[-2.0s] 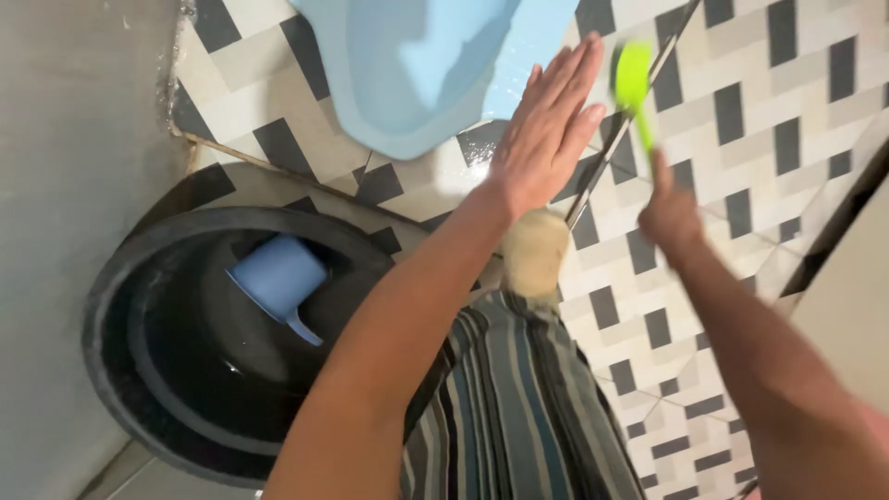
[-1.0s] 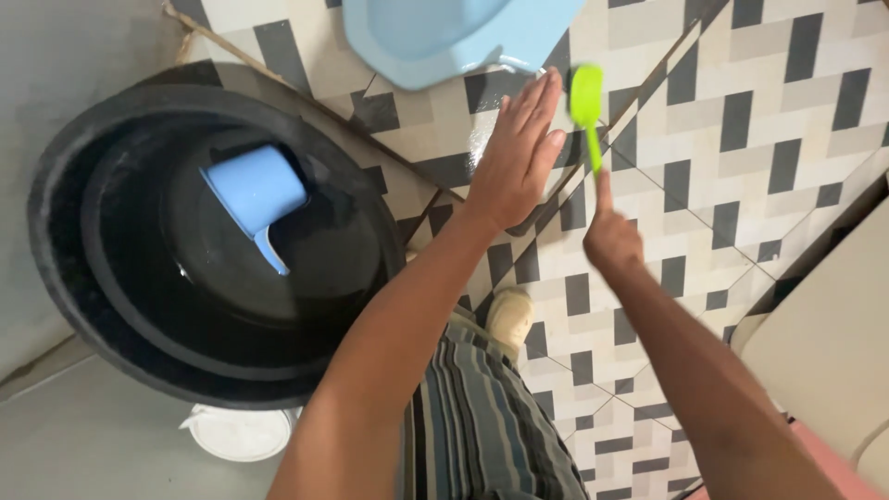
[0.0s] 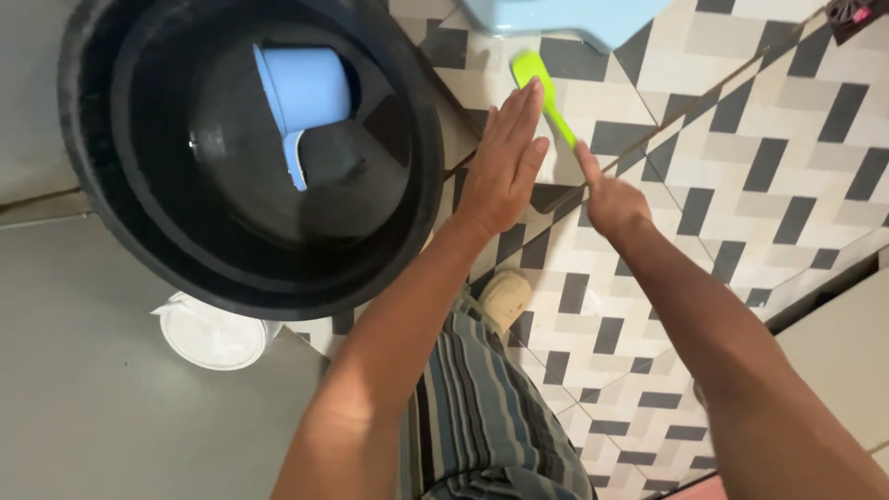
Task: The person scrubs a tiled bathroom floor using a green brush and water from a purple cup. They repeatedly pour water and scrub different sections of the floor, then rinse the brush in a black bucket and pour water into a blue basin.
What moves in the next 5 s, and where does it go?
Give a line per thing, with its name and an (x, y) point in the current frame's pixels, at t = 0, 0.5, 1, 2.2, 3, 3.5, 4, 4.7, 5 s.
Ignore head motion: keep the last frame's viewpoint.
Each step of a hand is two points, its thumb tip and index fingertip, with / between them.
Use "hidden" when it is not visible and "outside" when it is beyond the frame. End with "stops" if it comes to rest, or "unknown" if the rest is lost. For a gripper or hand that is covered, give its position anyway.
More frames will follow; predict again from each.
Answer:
green scrub brush: (563, 128) (523, 124) (576, 201) (844, 230) outside outside outside outside outside
left hand: (541, 139)/(537, 86) (488, 140)/(478, 81) (472, 143)/(464, 84) (881, 367)/outside outside outside outside outside outside
right hand: (603, 194)/(588, 144) (571, 178)/(546, 127) (633, 253)/(601, 209) (858, 270)/(820, 258) outside outside outside unknown

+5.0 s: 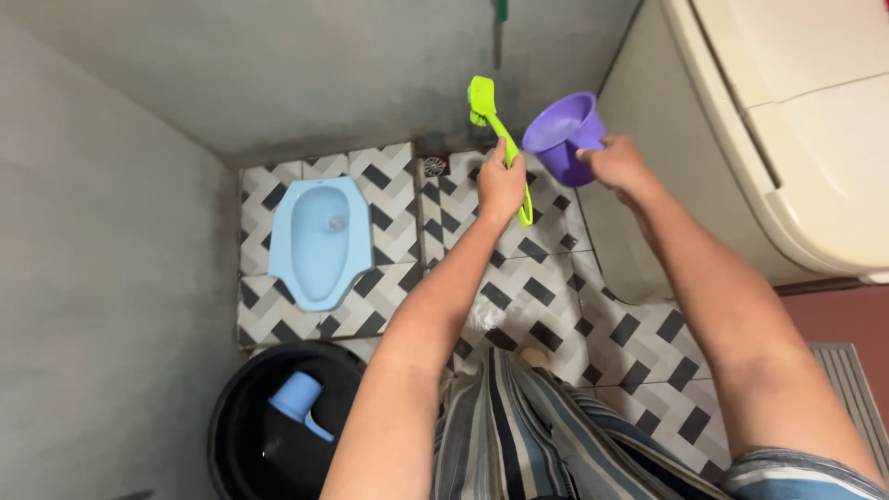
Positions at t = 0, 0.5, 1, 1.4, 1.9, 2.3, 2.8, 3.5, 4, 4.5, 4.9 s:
green scrub brush: (507, 142) (468, 176) (526, 219) (583, 266) (644, 325) (645, 352) (563, 340) (550, 295) (635, 222) (710, 125) (729, 126)
purple dipper cup: (565, 137) (582, 172) (607, 239) (654, 303) (778, 414) (767, 441) (619, 394) (622, 324) (725, 238) (871, 95) outside
left hand: (521, 156)/(503, 137) (480, 190)/(464, 169) (533, 240)/(523, 211) (586, 289)/(582, 257) (644, 352)/(641, 316) (644, 383)/(643, 345) (561, 366)/(563, 328) (550, 320)/(551, 281) (635, 245)/(640, 206) (717, 152)/(705, 110) (734, 151)/(722, 116)
right hand: (582, 150)/(586, 150) (567, 180)/(580, 178) (608, 238)/(617, 246) (652, 304)/(664, 319) (773, 411)/(786, 414) (768, 439)/(784, 453) (617, 406)/(637, 406) (640, 336)/(639, 353) (760, 267)/(749, 274) outside/(864, 144) outside/(882, 136)

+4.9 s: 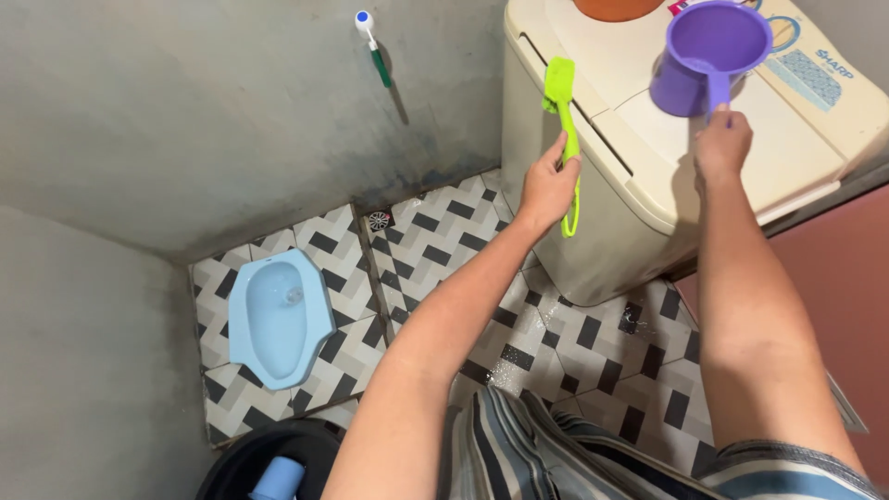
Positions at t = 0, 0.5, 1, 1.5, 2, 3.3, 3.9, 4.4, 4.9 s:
green scrub brush: (571, 139) (556, 138) (477, 193) (441, 285) (429, 320) (397, 275) (406, 244) (429, 257) (450, 252)
purple dipper cup: (708, 58) (689, 87) (689, 87) hidden hidden hidden hidden hidden hidden
left hand: (578, 158)/(565, 131) (566, 166)/(546, 138) (489, 215)/(472, 191) (416, 299)/(407, 285) (394, 336)/(391, 324) (377, 314)/(372, 303) (385, 286)/(379, 277) (400, 261)/(396, 252) (418, 247)/(413, 238)
right hand: (722, 104)/(707, 117) (656, 108)/(684, 75) (490, 233)/(485, 198) (442, 296)/(445, 289) (430, 327)/(434, 318) (412, 297)/(405, 275) (419, 263)/(414, 244) (443, 279)/(438, 258) (469, 275)/(458, 254)

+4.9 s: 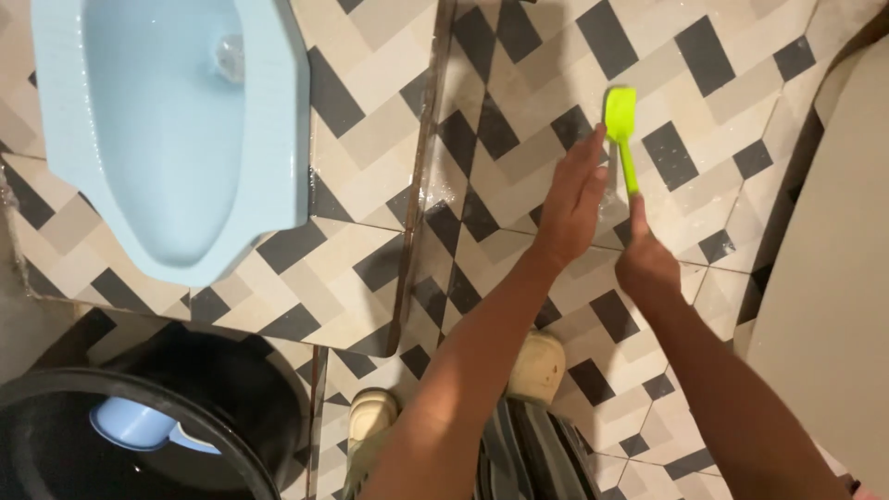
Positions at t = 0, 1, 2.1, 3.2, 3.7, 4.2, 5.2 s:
green scrub brush: (629, 174) (760, 103) (704, 310) (618, 246) (546, 248) (484, 316) (493, 308)
left hand: (600, 172)/(600, 131) (695, 198)/(704, 162) (687, 274)/(700, 237) (532, 344)/(542, 309) (509, 365)/(515, 329) (446, 378)/(453, 341) (486, 405)/(497, 365)
right hand: (634, 251)/(646, 194) (729, 177)/(776, 116) (700, 387)/(717, 336) (595, 313)/(625, 263) (538, 324)/(557, 268) (484, 384)/(492, 338) (493, 394)/(497, 368)

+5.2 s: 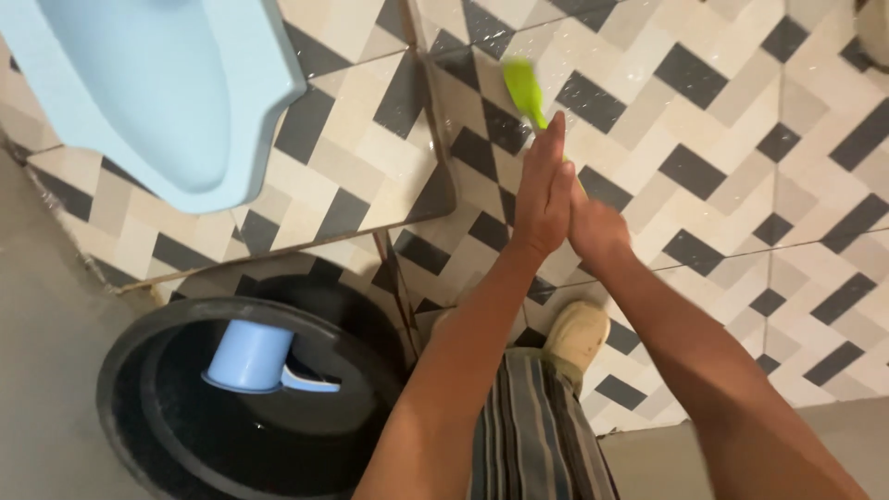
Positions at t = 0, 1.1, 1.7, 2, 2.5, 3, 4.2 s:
green scrub brush: (538, 122) (722, 68) (800, 117) (778, 170) (834, 181) outside outside
left hand: (564, 166)/(559, 119) (688, 170)/(689, 123) (735, 159)/(747, 110) (787, 188)/(807, 139) (835, 229)/(859, 191) outside outside
right hand: (576, 214)/(570, 189) (710, 137)/(735, 97) (779, 183)/(806, 144) (741, 234)/(778, 198) (780, 226)/(836, 207) (824, 227)/(882, 199) outside

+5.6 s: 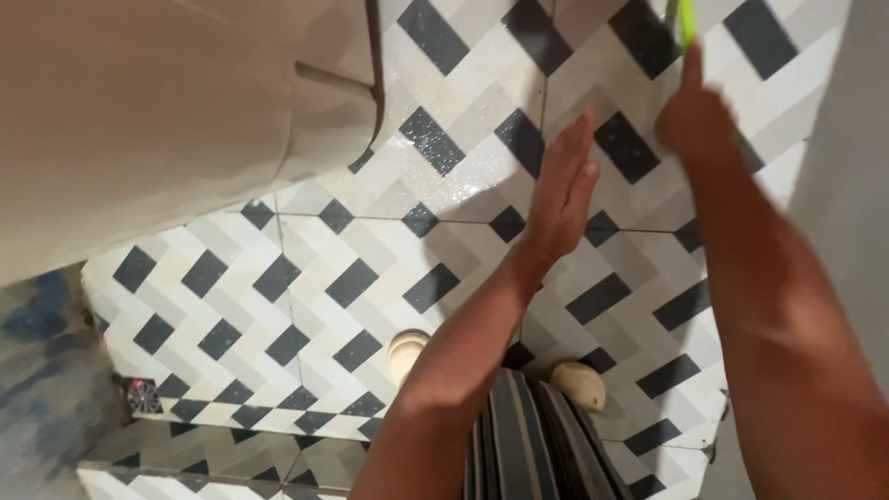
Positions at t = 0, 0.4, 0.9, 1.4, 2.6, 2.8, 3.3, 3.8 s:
green scrub brush: (688, 25) (737, 72) (755, 185) (724, 241) (568, 248) (558, 333) (576, 312) (654, 304)
left hand: (588, 165)/(589, 117) (640, 170)/(642, 119) (668, 209)/(675, 159) (663, 249)/(672, 202) (520, 310)/(532, 268) (526, 324)/(540, 283) (560, 347)/(579, 309) (609, 358)/(632, 320)
right hand: (675, 98)/(707, 33) (729, 145)/(761, 90) (744, 264)/(767, 215) (722, 326)/(741, 265) (558, 319)/(573, 278) (545, 395)/(566, 357) (550, 374)/(581, 339) (606, 349)/(648, 327)

